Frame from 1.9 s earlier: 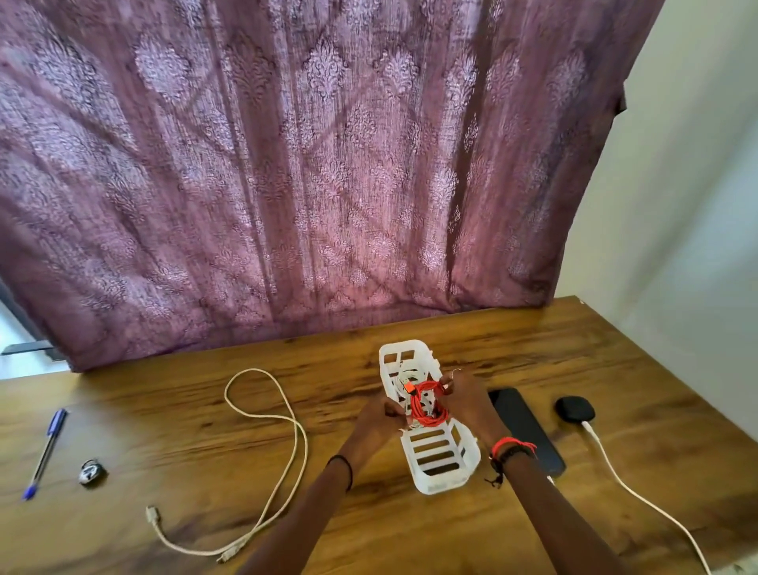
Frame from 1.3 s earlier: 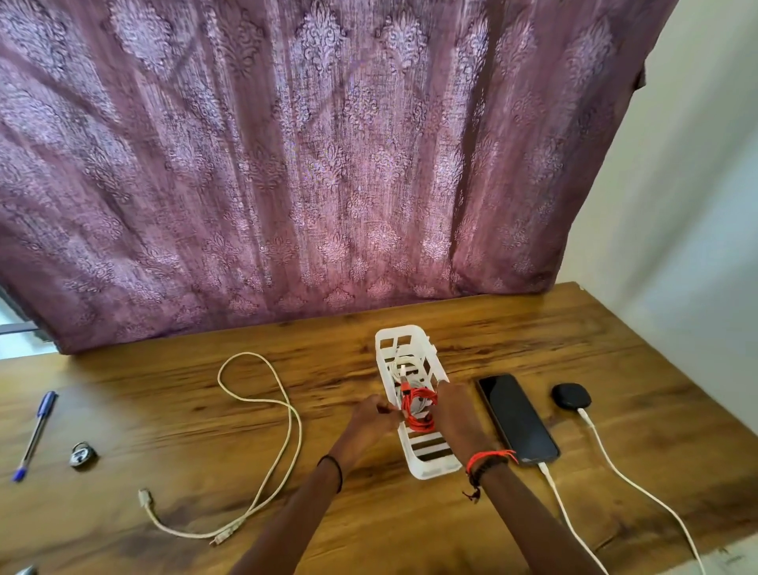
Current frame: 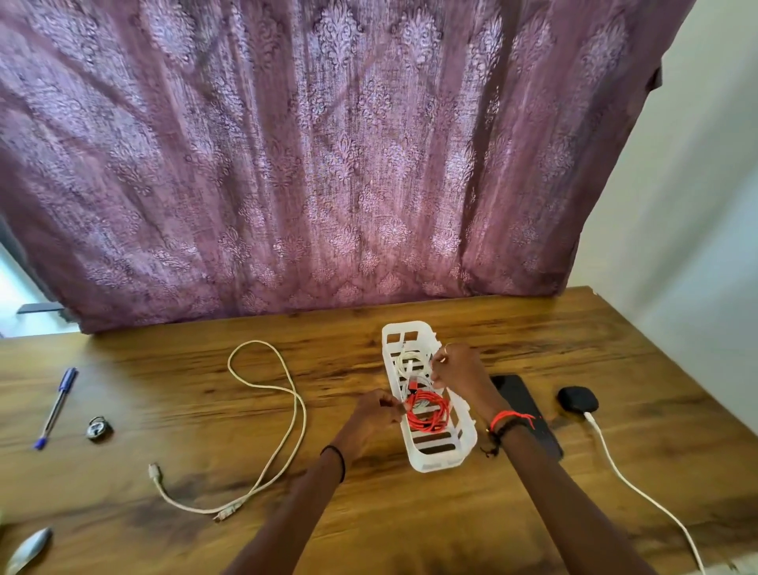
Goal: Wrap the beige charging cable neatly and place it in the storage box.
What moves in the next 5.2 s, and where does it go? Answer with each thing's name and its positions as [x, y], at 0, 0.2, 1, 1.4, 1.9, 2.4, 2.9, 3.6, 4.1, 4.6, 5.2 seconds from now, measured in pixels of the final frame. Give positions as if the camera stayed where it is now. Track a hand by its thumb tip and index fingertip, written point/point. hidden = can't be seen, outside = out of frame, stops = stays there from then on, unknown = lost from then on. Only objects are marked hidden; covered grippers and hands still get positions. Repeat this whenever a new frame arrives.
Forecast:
beige charging cable: [293, 409] [293, 409] [287, 415] [269, 397] [247, 394] [256, 391] [272, 397] [279, 375] [341, 371] [355, 351] [284, 220]
left hand: [406, 412]/[401, 409] [387, 410]/[389, 409] [278, 453]/[274, 446] [262, 401]/[266, 421] [267, 334]/[277, 354] [281, 302]/[309, 313] [283, 276]/[308, 266] [248, 237]/[256, 218] [291, 256]/[291, 274] [287, 239]/[291, 259] [267, 212]/[290, 196]
right hand: [436, 365]/[432, 369] [394, 364]/[389, 368] [293, 455]/[284, 442] [295, 380]/[292, 378] [279, 325]/[274, 309] [315, 289]/[296, 284] [314, 281]/[312, 292] [306, 303]/[299, 296] [304, 261]/[297, 246] [300, 238]/[291, 224] [315, 234]/[306, 215]

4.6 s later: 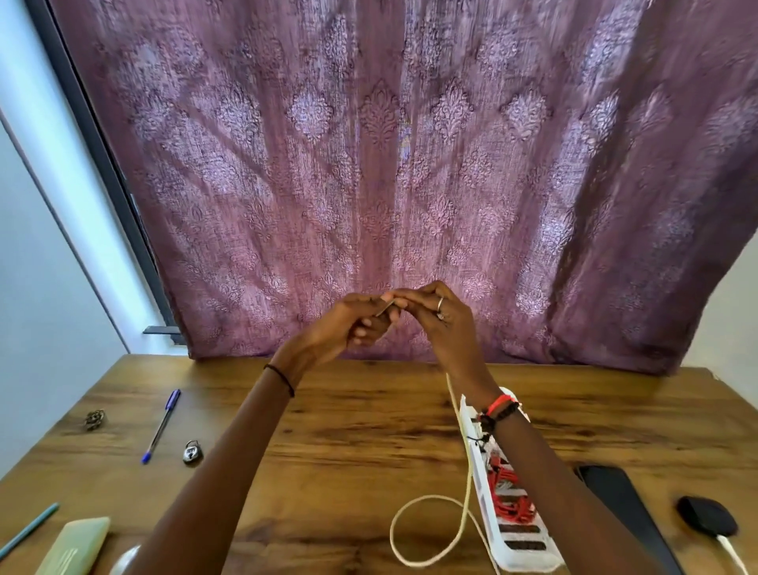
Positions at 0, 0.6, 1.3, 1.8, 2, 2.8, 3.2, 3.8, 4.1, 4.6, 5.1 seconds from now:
beige charging cable: [458, 427] [392, 283] [390, 277] [403, 292] [400, 279] [377, 221] [394, 225] [432, 291] [445, 290] [434, 275] [416, 234]
left hand: [391, 300]/[395, 321] [379, 275]/[398, 260] [393, 271]/[409, 285] [399, 280]/[415, 289] [392, 272]/[422, 283] [368, 205]/[383, 189] [396, 209]/[413, 203] [435, 276]/[455, 290] [444, 273]/[471, 287] [428, 249]/[457, 252] [408, 217]/[437, 205]
right hand: [404, 300]/[397, 286] [415, 296]/[407, 277] [395, 330]/[393, 316] [420, 288]/[417, 284] [419, 262]/[416, 255] [413, 260]/[408, 251] [416, 285]/[415, 289] [456, 281]/[449, 276] [463, 267]/[456, 260] [452, 247]/[440, 240] [449, 229]/[445, 209]

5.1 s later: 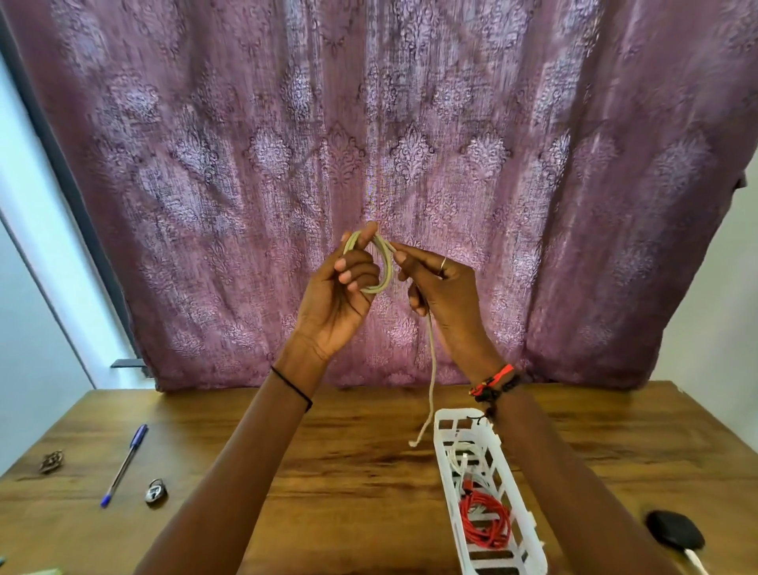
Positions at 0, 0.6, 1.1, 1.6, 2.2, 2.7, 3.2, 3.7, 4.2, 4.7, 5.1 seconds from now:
beige charging cable: [371, 262] [358, 256] [377, 309] [385, 338] [379, 366] [371, 383] [353, 394] [351, 409] [354, 382] [379, 373] [374, 366]
left hand: [362, 247]/[389, 235] [365, 244]/[380, 254] [385, 306]/[384, 334] [385, 336]/[403, 351] [373, 350]/[387, 365] [365, 362]/[382, 371] [344, 374]/[361, 381] [342, 388]/[357, 395] [344, 364]/[360, 358] [355, 364]/[375, 344] [358, 359]/[377, 343]
right hand: [401, 257]/[398, 239] [371, 316]/[365, 305] [409, 297]/[398, 287] [400, 324]/[400, 321] [386, 386]/[388, 342] [385, 374]/[379, 355] [365, 392]/[359, 372] [360, 402]/[360, 389] [364, 374]/[360, 368] [384, 376]/[381, 365] [399, 373]/[392, 369]

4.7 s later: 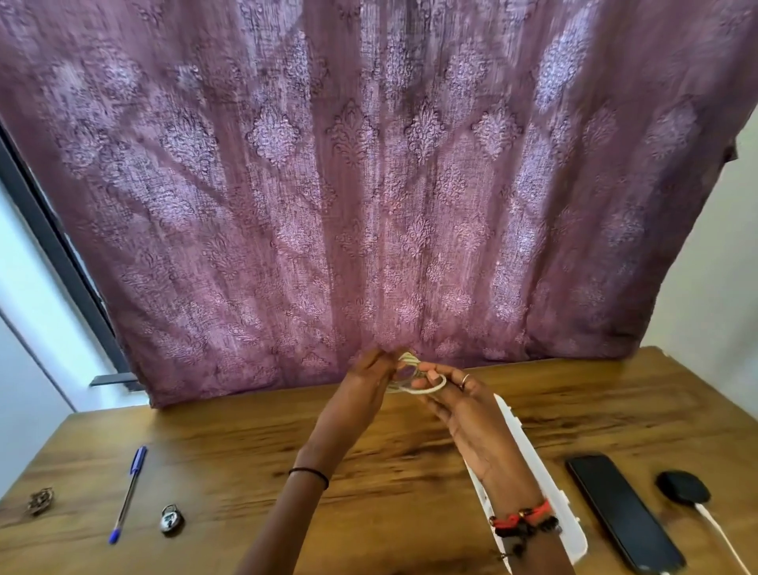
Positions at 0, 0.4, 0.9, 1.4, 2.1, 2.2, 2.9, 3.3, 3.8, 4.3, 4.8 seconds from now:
beige charging cable: [415, 375] [405, 367] [406, 377] [402, 388] [378, 404] [377, 404] [382, 390] [381, 397] [377, 388] [373, 383] [387, 387]
left hand: [387, 367]/[405, 344] [388, 361]/[404, 342] [392, 370]/[401, 360] [387, 387]/[400, 377] [365, 404]/[374, 396] [363, 405]/[372, 394] [373, 395]/[376, 387] [368, 401]/[373, 409] [369, 400]/[377, 393] [370, 401]/[377, 389] [378, 397]/[392, 392]
right hand: [423, 378]/[416, 366] [434, 373]/[425, 369] [428, 369]/[428, 365] [409, 381]/[415, 383] [384, 403]/[390, 365] [384, 403]/[386, 366] [395, 393]/[399, 387] [402, 392]/[398, 386] [412, 388]/[403, 380] [392, 373]/[395, 382] [399, 376]/[408, 346]

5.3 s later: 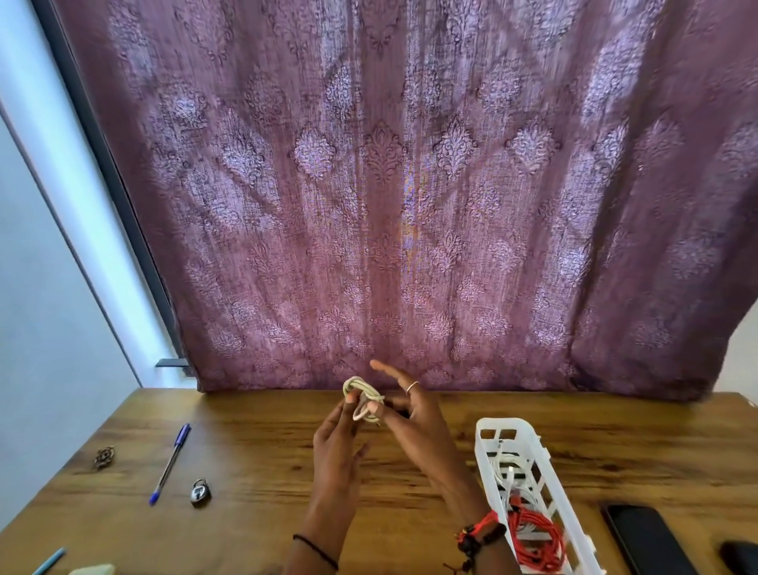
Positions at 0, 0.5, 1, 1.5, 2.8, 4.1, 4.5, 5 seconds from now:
beige charging cable: [364, 400] [380, 401] [390, 417] [383, 403] [381, 398] [397, 402] [397, 424] [390, 418]
left hand: [359, 397]/[368, 391] [367, 403]/[379, 398] [382, 413]/[389, 407] [375, 407]/[384, 403] [368, 403]/[388, 397] [395, 411]/[406, 410] [390, 427]/[393, 391] [381, 401]/[388, 387]
right hand: [370, 405]/[370, 361] [381, 414]/[380, 372] [400, 414]/[388, 373] [412, 410]/[411, 406] [391, 389]/[385, 393] [401, 388]/[419, 382] [393, 412]/[405, 396] [382, 437]/[394, 385]

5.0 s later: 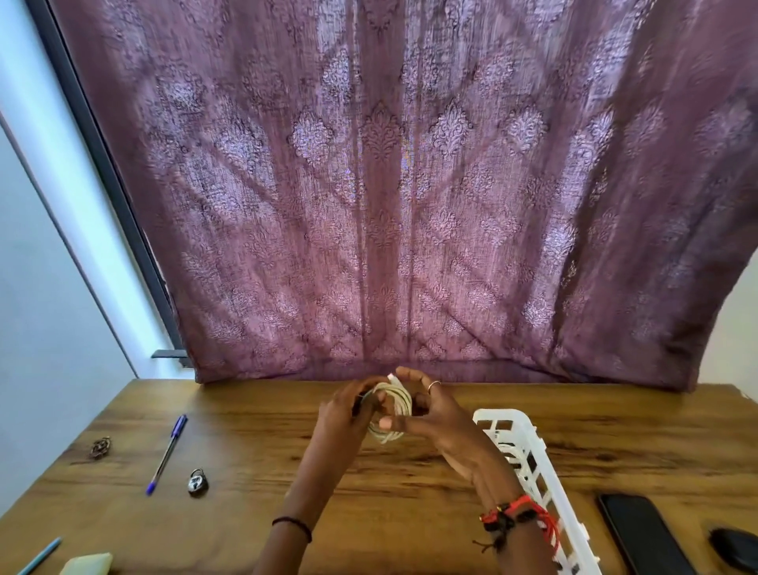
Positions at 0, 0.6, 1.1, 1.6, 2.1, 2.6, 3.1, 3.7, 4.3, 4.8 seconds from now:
red charging cable: [551, 531] [551, 531] [551, 531] [551, 531] [551, 531] [551, 531] [551, 531] [551, 531] [558, 522] [584, 546]
beige charging cable: [387, 409] [389, 395] [386, 395] [412, 405] [501, 471] [547, 547] [541, 566] [544, 567] [544, 566] outside
white slotted plastic storage box: [533, 499] [533, 499] [533, 499] [533, 499] [533, 499] [539, 514] [535, 512] [537, 512] [542, 509] [558, 523]
left hand: [379, 392]/[385, 379] [371, 388]/[372, 382] [370, 385]/[382, 399] [403, 398]/[404, 395] [486, 450]/[491, 448] [508, 490]/[504, 457] [501, 494]/[486, 461] [497, 488]/[490, 468] [487, 482]/[493, 478] [499, 481]/[505, 483]
right hand: [379, 428]/[392, 376] [395, 410]/[403, 369] [390, 393]/[397, 373] [422, 388]/[423, 381] [515, 462]/[512, 452] [564, 532]/[563, 514] [563, 536]/[551, 516] [554, 522]/[550, 512] [558, 474]/[539, 471] [567, 487]/[553, 473]

